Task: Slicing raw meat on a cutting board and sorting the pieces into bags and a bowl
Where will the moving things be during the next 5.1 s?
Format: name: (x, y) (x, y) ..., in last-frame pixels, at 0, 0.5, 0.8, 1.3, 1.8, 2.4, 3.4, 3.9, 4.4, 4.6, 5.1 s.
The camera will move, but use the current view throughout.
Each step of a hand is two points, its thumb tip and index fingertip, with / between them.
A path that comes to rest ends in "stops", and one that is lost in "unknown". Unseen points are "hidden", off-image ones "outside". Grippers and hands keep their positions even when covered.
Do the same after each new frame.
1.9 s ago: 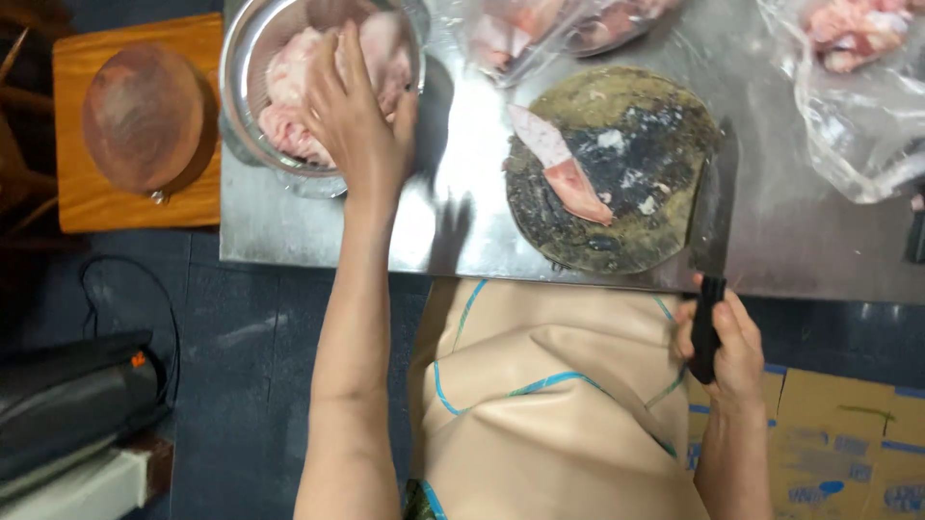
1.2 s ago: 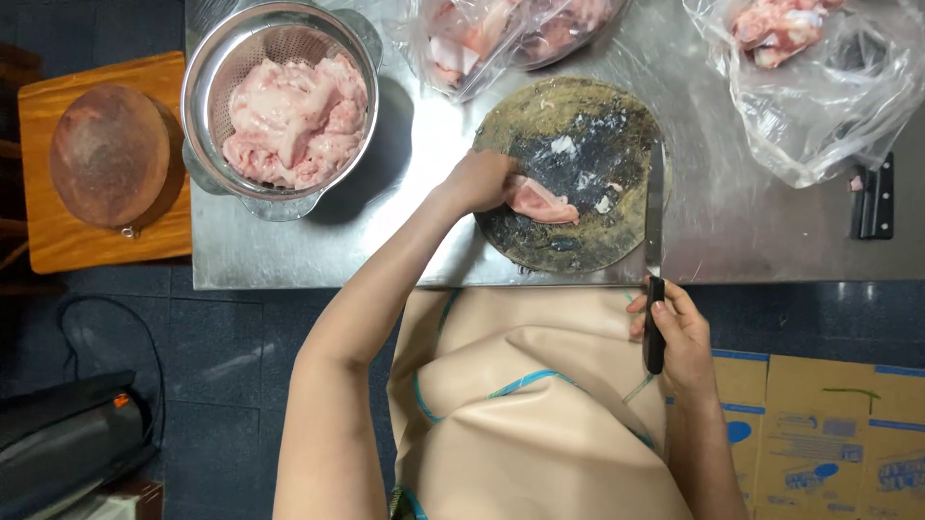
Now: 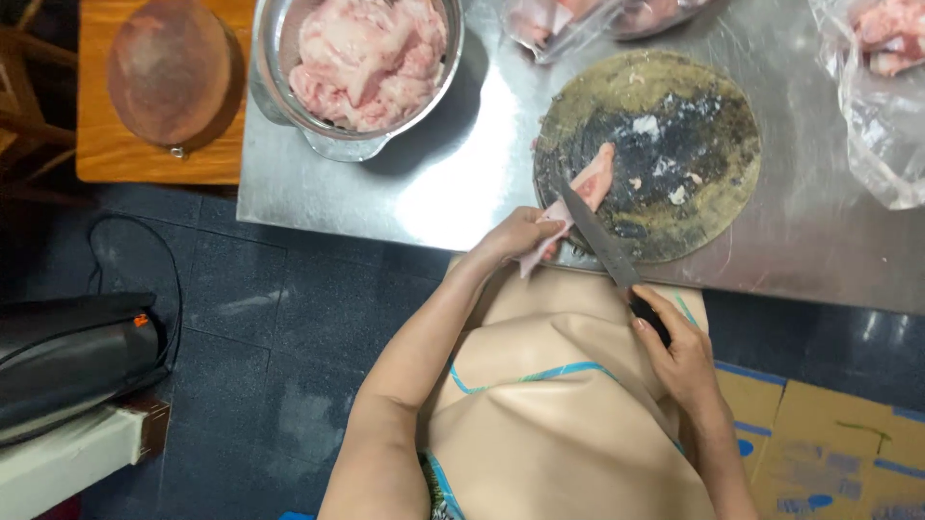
black-handled kitchen knife: (614, 263) (596, 268) (593, 260) (604, 252) (603, 236) (619, 228) (622, 207) (623, 200) (628, 201) (619, 183) (652, 219)
wide piece of pork fat: (588, 185) (584, 191) (583, 190) (589, 192) (589, 192) (587, 184) (570, 155) (569, 143) (580, 143) (588, 120) (599, 133)
pale strip of pork skin: hidden hidden hidden hidden hidden (547, 209) (558, 205) (540, 188) (580, 213) (576, 202) (553, 189)
left hand: (566, 227)/(564, 236) (555, 218)/(550, 239) (553, 223)/(552, 244) (547, 218)/(539, 241) (545, 218)/(532, 239) (532, 215)/(516, 226) (546, 237)/(531, 243) (508, 206)/(491, 219) (565, 250)/(543, 259) (556, 235)/(536, 249) (513, 202)/(495, 219)
right hand: (637, 317)/(635, 287) (625, 321)/(618, 294) (619, 306)/(616, 279) (630, 298)/(629, 268) (633, 284)/(631, 254) (642, 273)/(639, 243) (633, 247)/(635, 222) (647, 233)/(641, 213) (648, 243)/(644, 221) (638, 220)/(634, 201) (686, 253)/(673, 235)

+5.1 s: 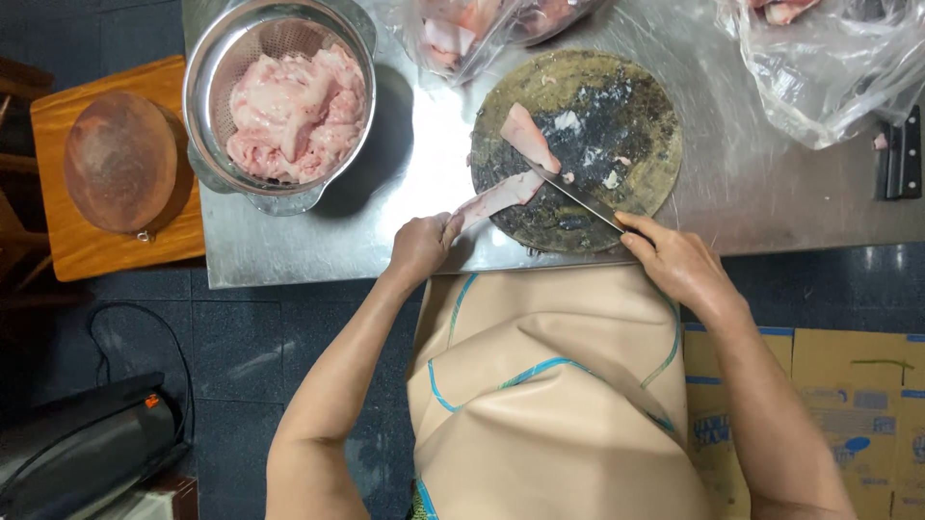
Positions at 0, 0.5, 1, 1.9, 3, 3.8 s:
black-handled kitchen knife: (590, 208) (604, 201) (576, 215) (571, 203) (619, 194) (621, 200)
wide piece of pork fat: (528, 137) (532, 130) (535, 137) (536, 136) (536, 136) (544, 101)
pale strip of pork skin: (497, 198) (531, 183) (531, 195) (539, 191) outside hidden
left hand: (461, 219)/(451, 237) (528, 201)/(511, 176) (530, 196)/(525, 203) (528, 203)/(521, 211) outside (557, 138)/(553, 100)
right hand: (627, 234)/(614, 219) (639, 232)/(626, 226) (604, 241)/(594, 229) (602, 223)/(589, 215) (632, 243)/(616, 231) (636, 242)/(619, 228)

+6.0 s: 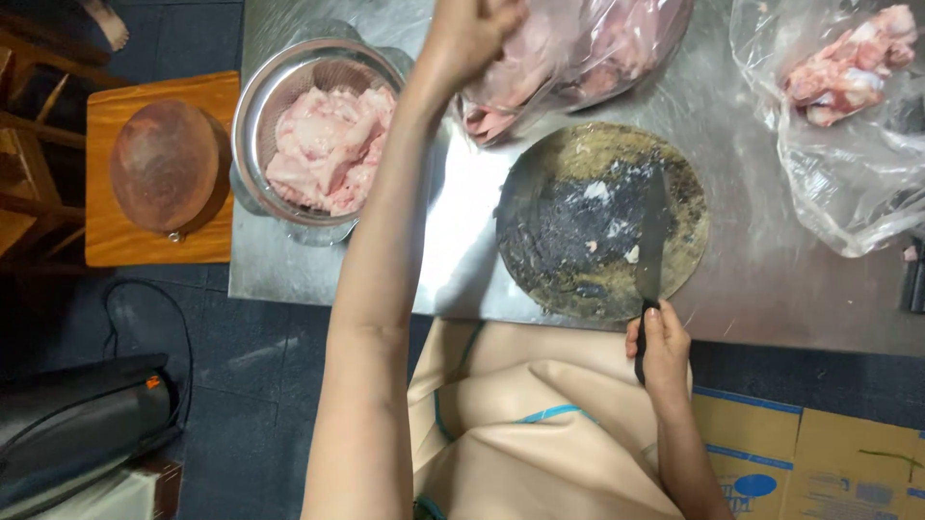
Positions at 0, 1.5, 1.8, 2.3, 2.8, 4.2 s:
black-handled kitchen knife: (650, 267) (569, 287) (628, 286) (608, 298) (648, 290) (547, 310)
narrow pink strip of pork skin: hidden (536, 227) (537, 227) (536, 239) (580, 220) (534, 255)
left hand: (517, 37)/(517, 33) (524, 240)/(519, 230) (533, 228)/(523, 229) (528, 251)/(516, 252) (566, 232)/(577, 240) (521, 276)/(516, 269)
right hand: (652, 310)/(637, 308) (594, 336)/(581, 283) (647, 351)/(654, 296) (628, 353)/(632, 303) (658, 351)/(668, 310) (591, 362)/(576, 336)

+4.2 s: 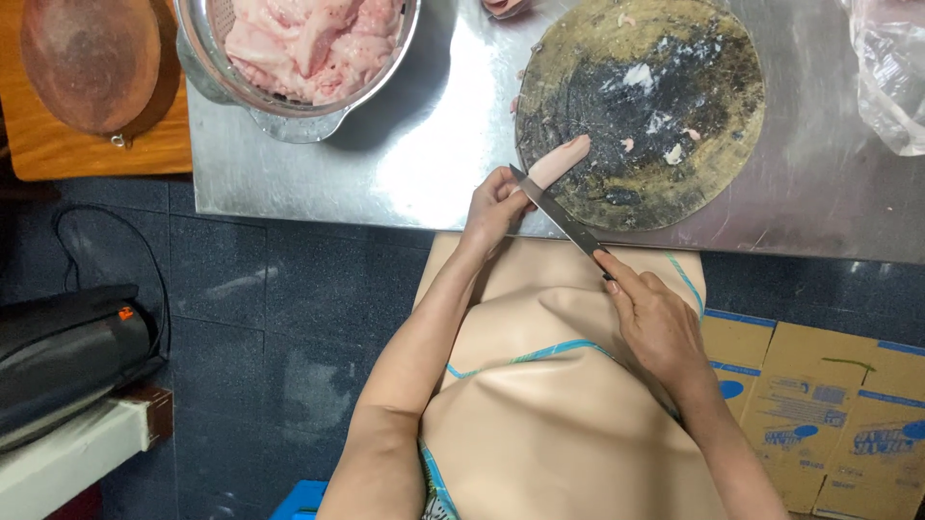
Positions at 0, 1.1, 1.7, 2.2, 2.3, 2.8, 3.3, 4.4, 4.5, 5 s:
black-handled kitchen knife: (568, 227) (572, 221) (578, 221) (583, 220) (584, 224) (590, 217) (603, 213) (601, 162) (629, 169) (671, 175)
narrow pink strip of pork skin: (549, 168) (540, 166) (537, 172) (530, 184) (532, 184) (525, 190) (524, 187) (508, 153) (509, 130) (577, 139)
oblong chunk of pork fat: hidden hidden hidden hidden hidden hidden hidden (594, 127) (625, 108) (638, 107)
left hand: (534, 192)/(527, 183) (530, 188)/(524, 183) (527, 192)/(529, 194) (516, 195)/(520, 201) (525, 200)/(529, 205) (523, 198)/(528, 205) (519, 193)/(523, 207) (525, 157)/(531, 166) (528, 137)/(530, 131) (551, 174)/(555, 161)
right hand: (616, 281)/(599, 254) (614, 273)/(605, 249) (616, 277)/(610, 250) (622, 272)/(614, 244) (625, 273)/(618, 245) (628, 265)/(621, 238) (638, 253)/(628, 228) (643, 199)/(624, 187) (659, 191)/(643, 180) (686, 204)/(670, 196)

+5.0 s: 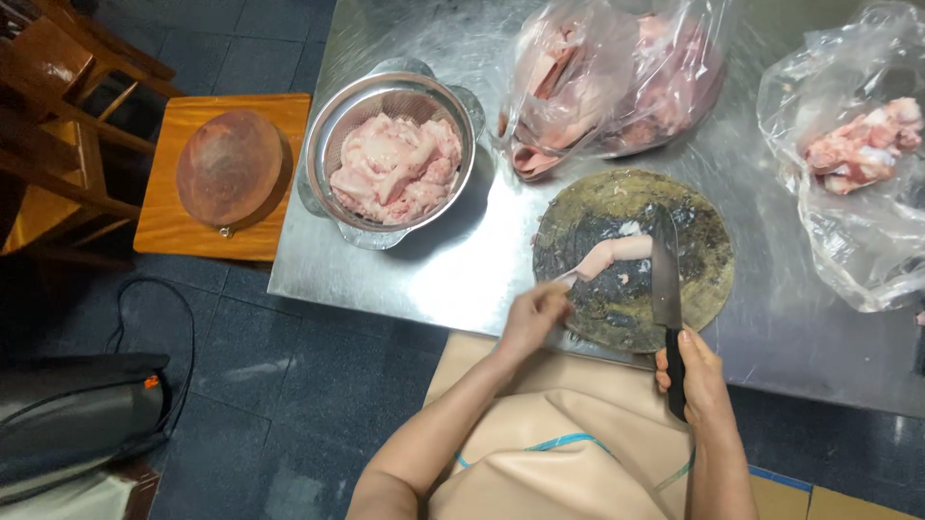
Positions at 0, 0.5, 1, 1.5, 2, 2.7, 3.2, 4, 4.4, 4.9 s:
black-handled kitchen knife: (668, 306) (667, 307) (668, 305) (669, 305) (629, 333) (589, 328) (588, 320) (608, 314) (582, 278) (607, 301)
narrow pink strip of pork skin: (585, 267) (590, 261) (581, 268) (588, 266) (578, 287) (568, 279) (559, 280) (551, 287) (542, 289) (530, 286)
left hand: (563, 293)/(567, 283) (581, 274)/(572, 264) (569, 287)/(573, 280) (579, 276)/(585, 280) (556, 307)/(566, 309) (548, 307)/(550, 316) (537, 304)/(539, 312) (540, 309)/(539, 311) (534, 309)/(533, 312) (506, 301)/(507, 310)
right hand: (682, 332)/(669, 324) (681, 332)/(669, 318) (681, 331)/(669, 317) (682, 328)/(671, 316) (656, 375)/(645, 349) (625, 375)/(618, 354) (625, 363)/(620, 341) (632, 347)/(628, 327) (608, 308)/(600, 292) (642, 331)/(632, 314)

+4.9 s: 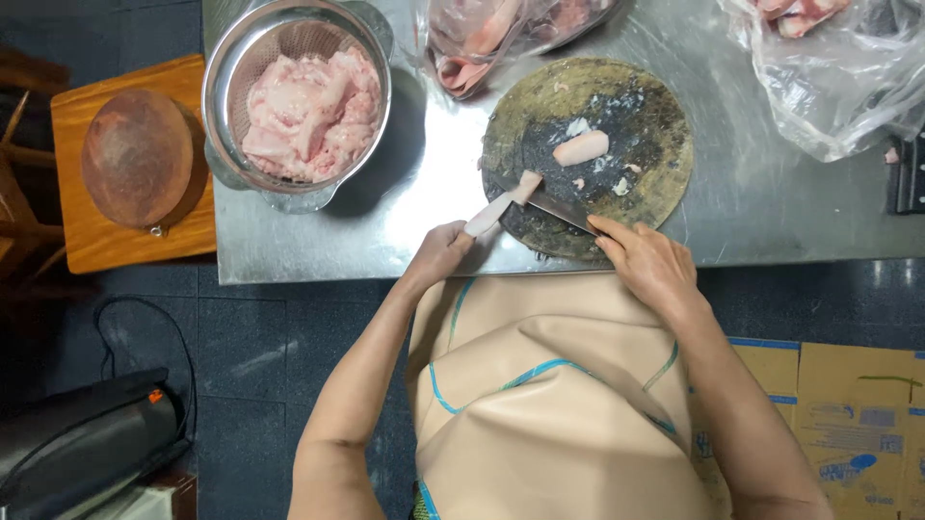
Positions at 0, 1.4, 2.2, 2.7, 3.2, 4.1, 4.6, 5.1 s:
black-handled kitchen knife: (567, 212) (647, 198) (648, 200) (658, 195) (657, 191) (662, 201) (827, 202) (845, 209)
narrow pink strip of pork skin: (490, 215) (544, 126) (544, 126) (544, 126) (544, 126) (600, 77) (743, 69) (813, 130)
oblong chunk of pork fat: (581, 149) (587, 147) (595, 143) (608, 133) (271, 79) hidden hidden hidden
small piece of pork fat: (528, 183) (545, 158) (569, 145) (587, 133) (266, 89) hidden hidden hidden
left hand: (468, 237)/(472, 245) (565, 180)/(566, 165) (591, 165)/(594, 152) (602, 145)/(606, 125) (306, 101)/(292, 50) (595, 94)/(609, 72) (756, 71)/(754, 70) (801, 36)/(815, 29)
right hand: (606, 235)/(595, 220) (659, 226)/(645, 214) (659, 225)/(640, 222) (667, 224)/(650, 223) (664, 220)/(652, 241) (664, 233)/(650, 232) (788, 251)/(770, 240) (794, 257)/(776, 251)

